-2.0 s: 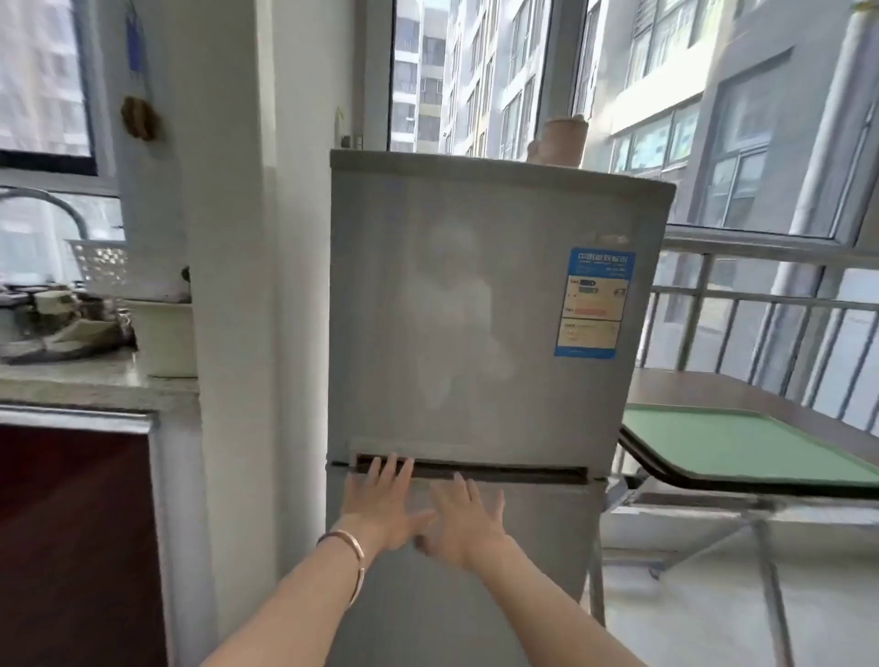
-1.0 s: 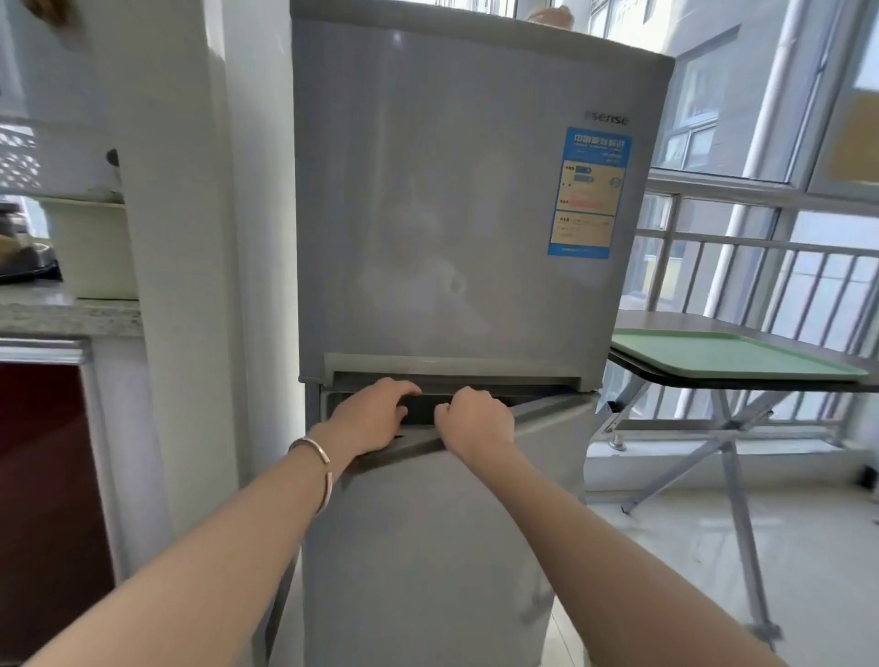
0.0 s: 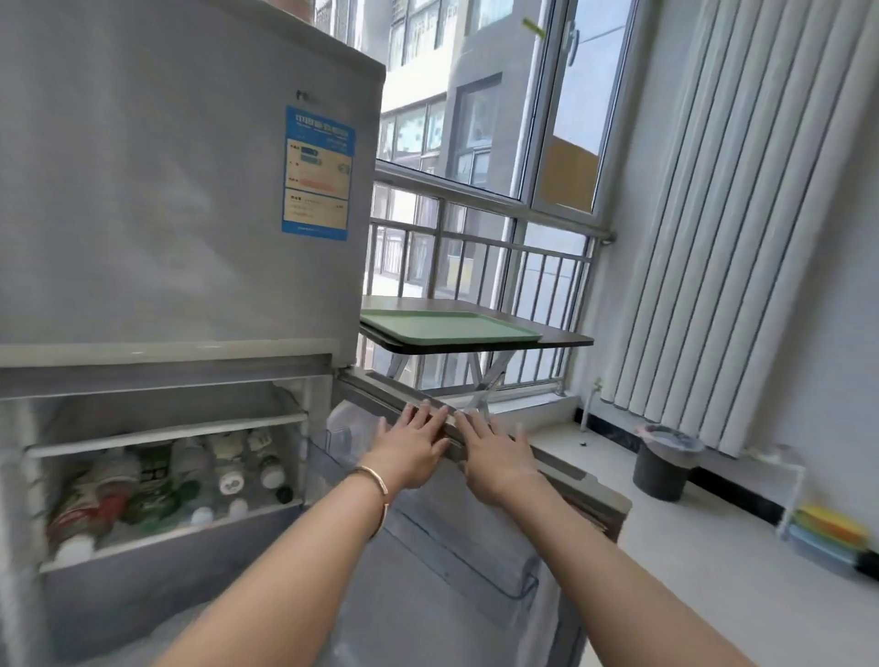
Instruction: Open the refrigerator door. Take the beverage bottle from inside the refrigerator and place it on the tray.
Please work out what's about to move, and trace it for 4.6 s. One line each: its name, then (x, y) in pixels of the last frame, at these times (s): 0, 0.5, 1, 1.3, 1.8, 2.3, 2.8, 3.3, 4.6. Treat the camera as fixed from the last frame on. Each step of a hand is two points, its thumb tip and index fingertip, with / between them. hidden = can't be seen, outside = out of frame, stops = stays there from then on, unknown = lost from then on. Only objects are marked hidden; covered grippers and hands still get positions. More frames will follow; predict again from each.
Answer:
gray lower refrigerator door: (460, 557) (458, 508) stops
white-capped bottle with pale green label: (265, 457) (265, 457) (265, 457) (265, 457) (262, 450) (254, 443) (278, 412) (411, 260) (393, 278)
left hand: (448, 436)/(446, 404) (409, 420)/(395, 389) (247, 457)/(236, 429) (231, 471)/(219, 447) (233, 477)/(224, 455) (252, 469)/(232, 433) (300, 409)/(289, 380) (423, 246)/(390, 222) (348, 315)/(356, 344)
right hand: (464, 463)/(458, 409) (408, 427)/(410, 376) (248, 490)/(244, 430) (241, 495)/(242, 448) (263, 502)/(258, 470) (258, 455)/(245, 426) (290, 367)/(304, 325) (382, 295)/(404, 282) (337, 343)/(345, 356)

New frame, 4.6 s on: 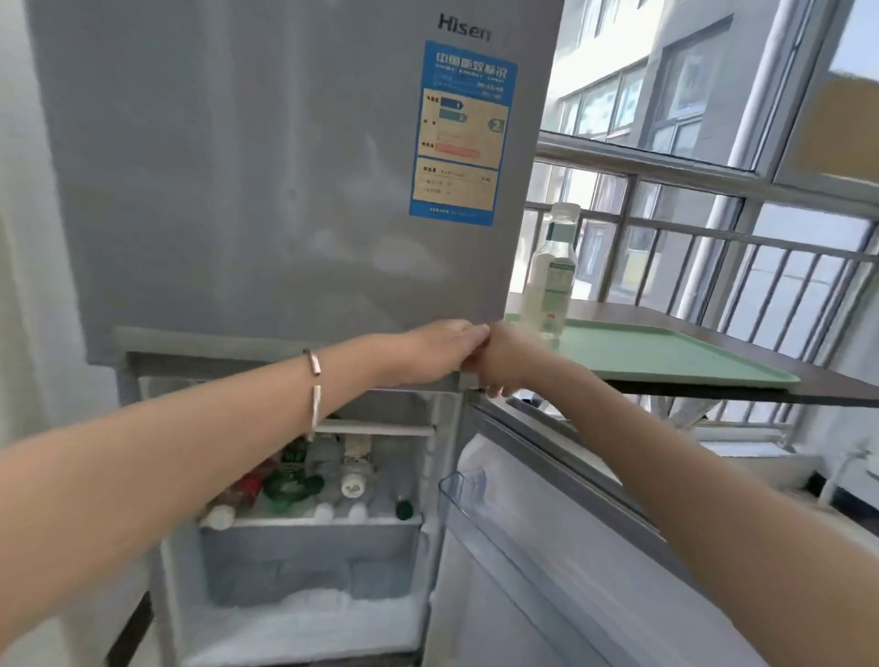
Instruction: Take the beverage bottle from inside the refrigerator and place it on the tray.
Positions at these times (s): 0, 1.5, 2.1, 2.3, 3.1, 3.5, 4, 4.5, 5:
clear bottle with cartoon label: (356, 468) (348, 470) (396, 407) (485, 333) (613, 281) (602, 275) stops
left hand: (483, 326)/(489, 366) (347, 497)/(344, 434) (420, 403)/(398, 359) (519, 321)/(482, 284) (613, 293)/(598, 285) (620, 295)/(617, 298) (544, 307)/(537, 332) (334, 447)/(314, 455) (308, 467)/(312, 467)
right hand: (467, 359)/(476, 377) (362, 479)/(354, 449) (416, 440)/(423, 410) (448, 386)/(478, 348) (596, 304)/(617, 307) (602, 301)/(604, 307) (539, 314)/(543, 331) (322, 487)/(337, 478) (312, 503)/(314, 493)

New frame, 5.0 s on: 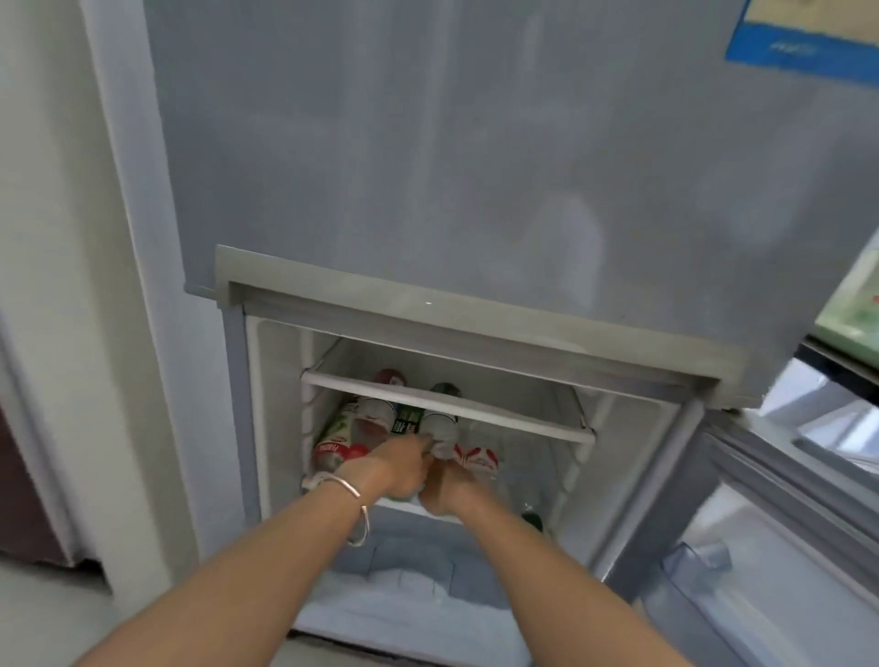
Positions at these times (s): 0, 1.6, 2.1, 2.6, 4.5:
green-capped water bottle: (439, 429) outside outside outside hidden
right hand: (425, 492)/(425, 478) outside outside outside (399, 519)/(415, 435)

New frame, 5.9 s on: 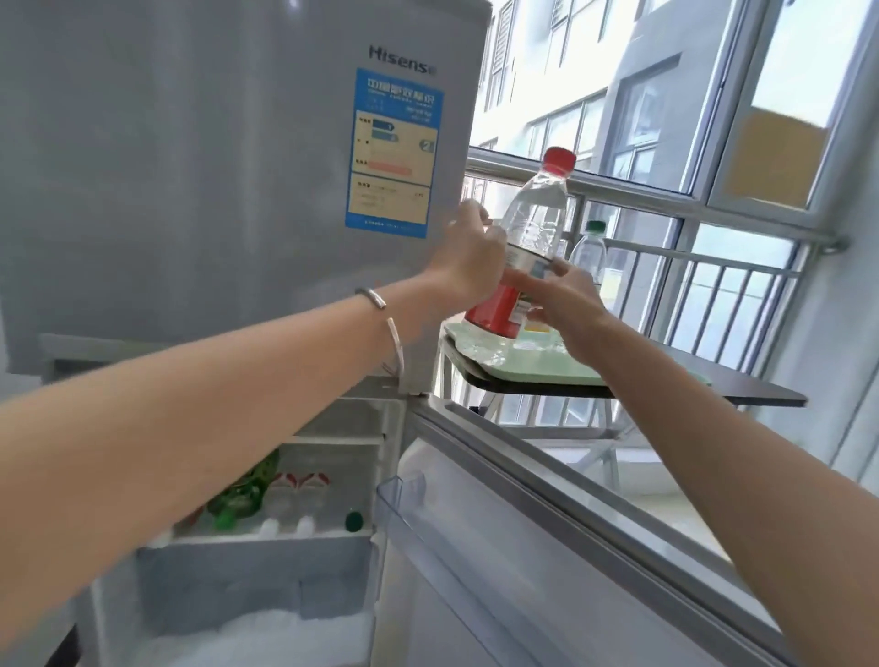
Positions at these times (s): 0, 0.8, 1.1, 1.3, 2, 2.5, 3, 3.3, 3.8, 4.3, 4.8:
red-capped water bottle: (522, 248) (503, 280) stops
grape tea bottle with white label: (175, 497) (175, 497) (175, 497) (175, 497) (183, 490) (186, 498) (162, 484) (153, 507) (341, 388) (555, 241) (559, 283)
left hand: (493, 225)/(489, 217) (490, 306)/(486, 289) (424, 316)/(429, 306) (340, 367)/(324, 391) (183, 535)/(168, 523) (187, 537)/(145, 525) (151, 489)/(104, 478) (155, 410)/(118, 419) (393, 231)/(352, 257) (522, 257)/(506, 268) (538, 328)/(542, 332)
right hand: (495, 279)/(520, 268) (490, 295)/(529, 284) (410, 330)/(431, 311) (312, 389)/(326, 388) (193, 564)/(214, 491) (198, 565)/(215, 498) (205, 557)/(223, 483) (191, 562)/(223, 472) (320, 438)/(332, 397) (524, 262)/(554, 262) (528, 297)/(560, 297)

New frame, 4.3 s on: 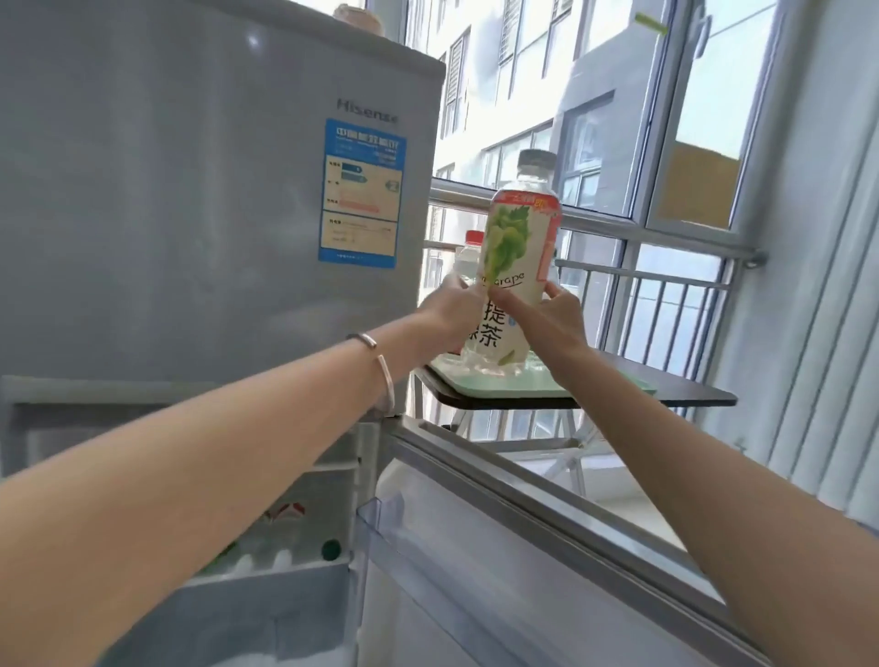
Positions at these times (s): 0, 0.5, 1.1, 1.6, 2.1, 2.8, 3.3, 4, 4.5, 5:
grape tea bottle with white label: (512, 268) (515, 304) (510, 298) (508, 307) stops
green plum tea bottle: (211, 523) (211, 523) (211, 523) (211, 523) (211, 523) (203, 523) (177, 544) (340, 431) (523, 311) (592, 309)
left hand: (484, 285)/(470, 294) (502, 347)/(505, 350) (469, 347)/(479, 343) (311, 470)/(315, 455) (224, 560)/(220, 533) (215, 548)/(200, 557) (173, 491)/(159, 500) (347, 318)/(293, 334) (528, 284)/(501, 310) (581, 303)/(564, 307)
right hand: (486, 290)/(512, 288) (491, 319)/(520, 318) (473, 330)/(487, 318) (312, 456)/(309, 447) (221, 560)/(232, 521) (228, 565)/(232, 520) (206, 580)/(224, 512) (337, 421)/(378, 400) (531, 303)/(541, 299) (542, 344)/(602, 318)

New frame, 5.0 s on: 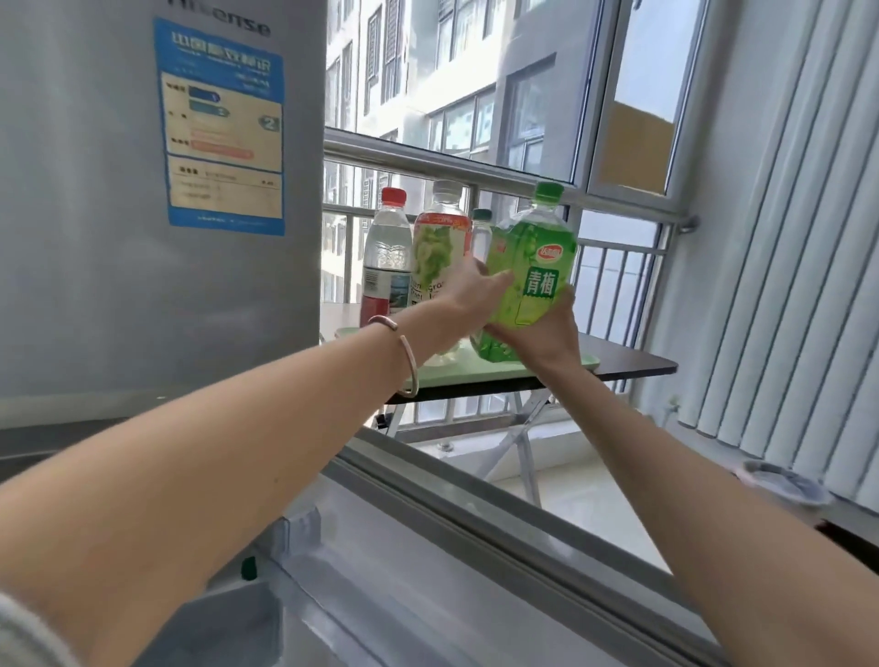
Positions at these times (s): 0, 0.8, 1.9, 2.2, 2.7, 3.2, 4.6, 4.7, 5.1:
green plum tea bottle: (529, 278) (497, 292) stops
clear bottle with red-and-white label: (160, 555) (160, 555) (160, 555) (160, 555) (152, 560) (99, 578) (407, 285) (406, 286) (400, 290)
left hand: (515, 272)/(498, 277) (504, 306)/(500, 322) (141, 586)/(151, 556) (160, 601)/(140, 580) (154, 578)/(96, 600) (77, 518)/(65, 559) (412, 272)/(420, 281) (408, 274)/(420, 282) (222, 483)/(227, 504)
right hand: (475, 322)/(542, 288) (452, 335)/(514, 303) (126, 654)/(165, 544) (151, 651)/(184, 556) (165, 636)/(188, 554) (91, 666)/(151, 543) (425, 299)/(432, 270) (425, 292)/(443, 272) (266, 463)/(259, 440)

